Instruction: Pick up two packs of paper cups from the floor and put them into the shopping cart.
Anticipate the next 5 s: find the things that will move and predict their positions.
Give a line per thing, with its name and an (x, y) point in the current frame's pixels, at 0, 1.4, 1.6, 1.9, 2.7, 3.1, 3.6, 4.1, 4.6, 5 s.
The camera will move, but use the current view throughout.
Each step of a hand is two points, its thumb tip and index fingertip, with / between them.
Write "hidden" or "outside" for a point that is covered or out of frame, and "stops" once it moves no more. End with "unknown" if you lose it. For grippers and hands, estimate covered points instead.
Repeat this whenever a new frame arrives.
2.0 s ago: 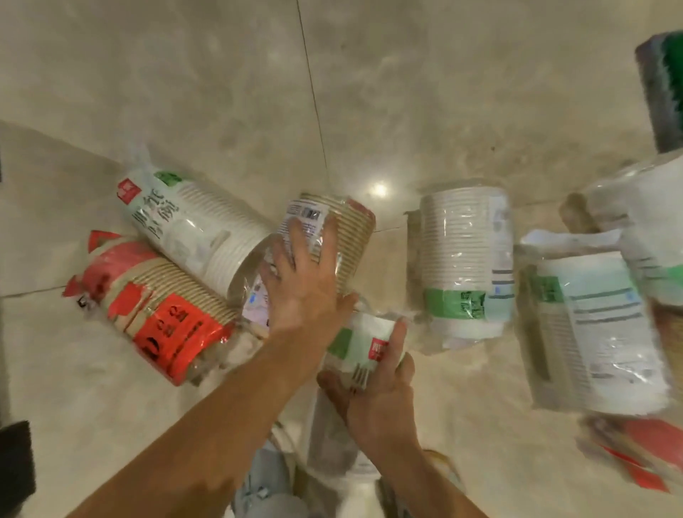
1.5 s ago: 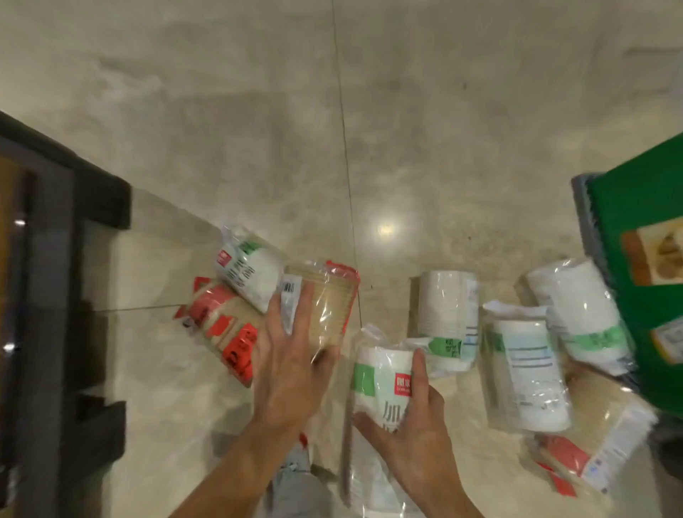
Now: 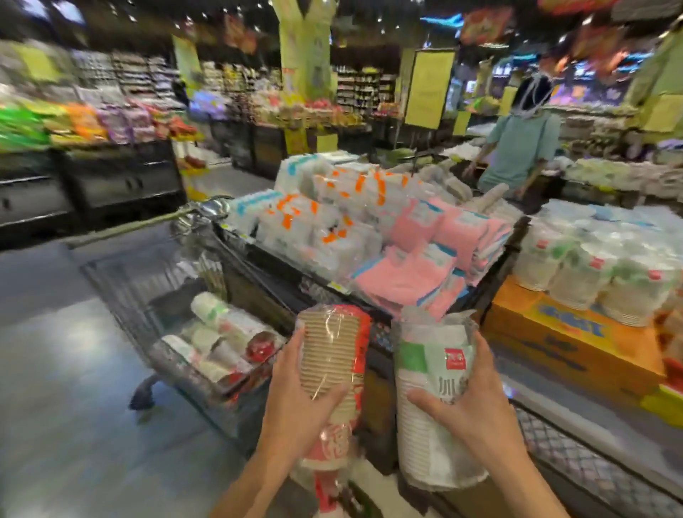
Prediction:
brown paper cup pack with red label: (331, 385) (172, 278) (170, 285) (174, 304) (184, 325) stops
white paper cup pack with green label: (435, 401) (216, 278) (207, 273) (197, 291) (192, 298) stops
left hand: (353, 390)/(309, 329) (181, 279)/(146, 273) (181, 284)/(149, 286) (168, 292)/(159, 310) (172, 276)/(169, 273) (224, 245)/(226, 240) (302, 256)/(315, 250) (335, 412)/(368, 407) outside outside
right hand: (413, 401)/(467, 328) (197, 274)/(217, 251) (187, 269)/(205, 252) (177, 286)/(194, 268) (192, 266)/(202, 262) (239, 240)/(249, 239) (323, 265)/(336, 266) (340, 468)/(364, 490) unknown

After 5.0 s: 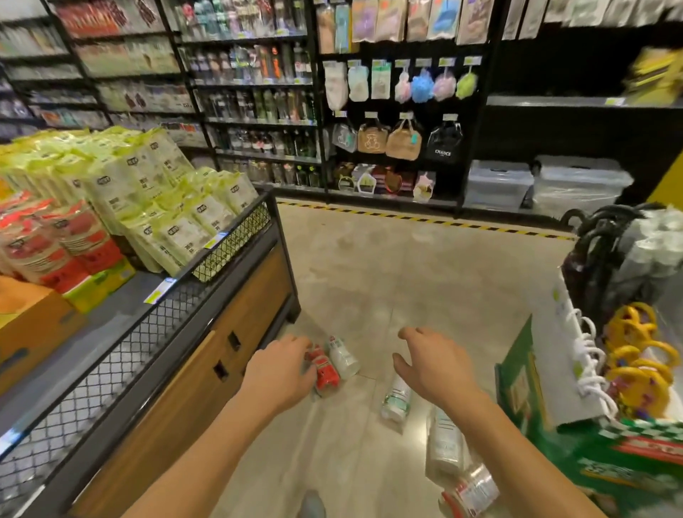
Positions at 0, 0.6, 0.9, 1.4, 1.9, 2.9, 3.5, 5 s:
brown paper cup pack with red label: (322, 370) (322, 370) (322, 370) (323, 370) (320, 365) (200, 254) outside hidden
white paper cup pack with green label: (343, 358) (343, 358) (343, 358) (339, 355) (342, 352) (234, 221) outside hidden
left hand: (316, 364)/(313, 346) (294, 265)/(292, 262) (300, 278)/(297, 278) (319, 344)/(306, 349) (323, 341)/(305, 339) (196, 231)/(151, 237) outside unknown
right hand: (393, 354)/(401, 337) (334, 262)/(340, 257) (332, 272)/(336, 271) (329, 340)/(339, 336) (327, 338)/(341, 326) (217, 216)/(218, 192) outside unknown

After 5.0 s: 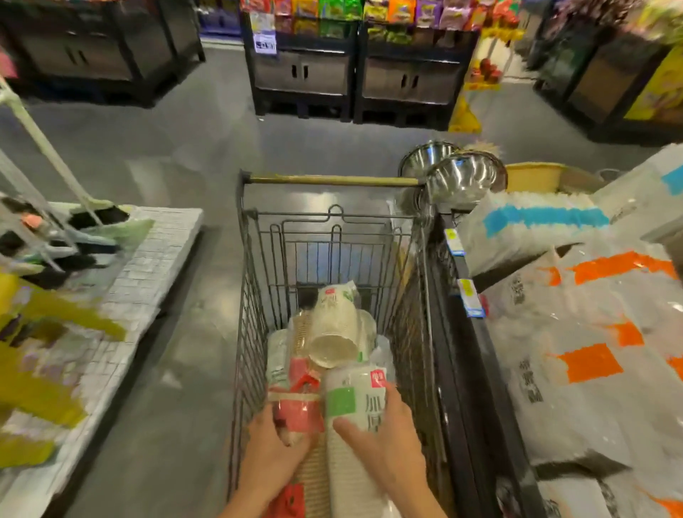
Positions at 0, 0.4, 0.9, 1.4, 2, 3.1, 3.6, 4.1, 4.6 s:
brown paper cup pack with red label: (299, 454) (292, 453) (292, 433) outside hidden hidden hidden hidden hidden
white paper cup pack with green label: (357, 440) (333, 424) (334, 409) (335, 387) stops
left hand: (322, 442)/(299, 410) (315, 416)/(310, 403) (313, 384)/(312, 382) (494, 480)/(492, 417) unknown
right hand: (334, 426)/(383, 384) (313, 372)/(360, 360) (331, 367)/(372, 364) (536, 500)/(551, 475) unknown

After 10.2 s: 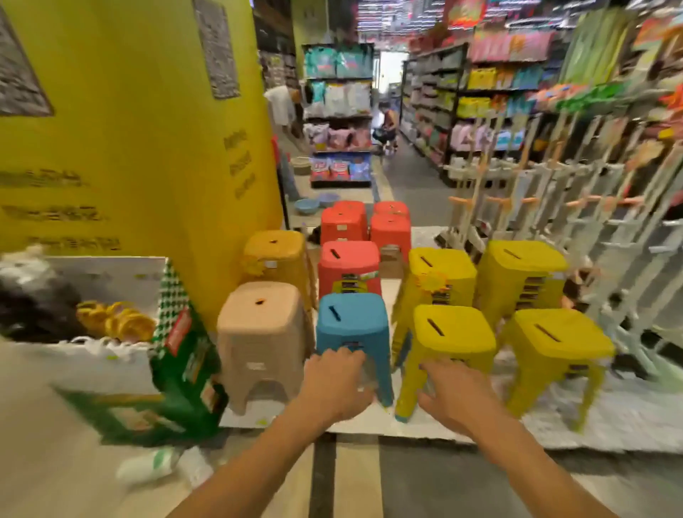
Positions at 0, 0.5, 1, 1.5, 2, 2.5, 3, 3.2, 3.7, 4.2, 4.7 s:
white paper cup pack with green label: (147, 467) (147, 467) (147, 467) (147, 467) (147, 467) (145, 460) (153, 461) (154, 442) (108, 392) outside outside
brown paper cup pack with red label: (195, 467) (195, 467) (195, 467) (195, 467) (195, 467) (199, 471) (192, 466) (194, 457) (137, 476) outside outside
left hand: (364, 385)/(355, 365) (151, 391)/(140, 383) (122, 378)/(111, 371) (96, 380)/(105, 371) (113, 433)/(124, 414) (160, 479)/(166, 442) (160, 465)/(161, 440) (164, 445)/(174, 418) (126, 406)/(157, 361) outside/(181, 478) outside
right hand: (407, 388)/(413, 369) (195, 367)/(197, 352) (159, 358)/(164, 350) (139, 367)/(153, 361) (141, 434)/(159, 424) (173, 483)/(192, 448) (183, 455)/(216, 441) (186, 441)/(226, 429) (121, 436)/(170, 457) outside unknown

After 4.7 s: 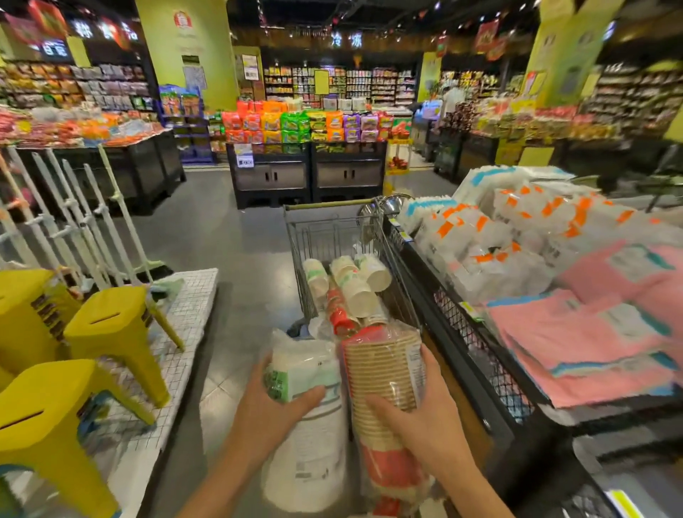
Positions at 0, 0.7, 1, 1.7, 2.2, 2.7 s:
white paper cup pack with green label: (305, 422) (328, 297) (358, 268) (338, 269) (334, 287) (336, 281)
brown paper cup pack with red label: (388, 411) (382, 313) (395, 284) (392, 281) (385, 298) (384, 289)
left hand: (328, 392)/(283, 352) (339, 282)/(314, 268) (366, 252)/(342, 245) (346, 255)/(324, 263) (342, 271)/(322, 283) (343, 271)/(325, 273)
right hand: (368, 400)/(419, 339) (362, 284)/(402, 259) (386, 251)/(411, 233) (378, 247)/(397, 243) (368, 271)/(390, 262) (377, 263)/(393, 258)

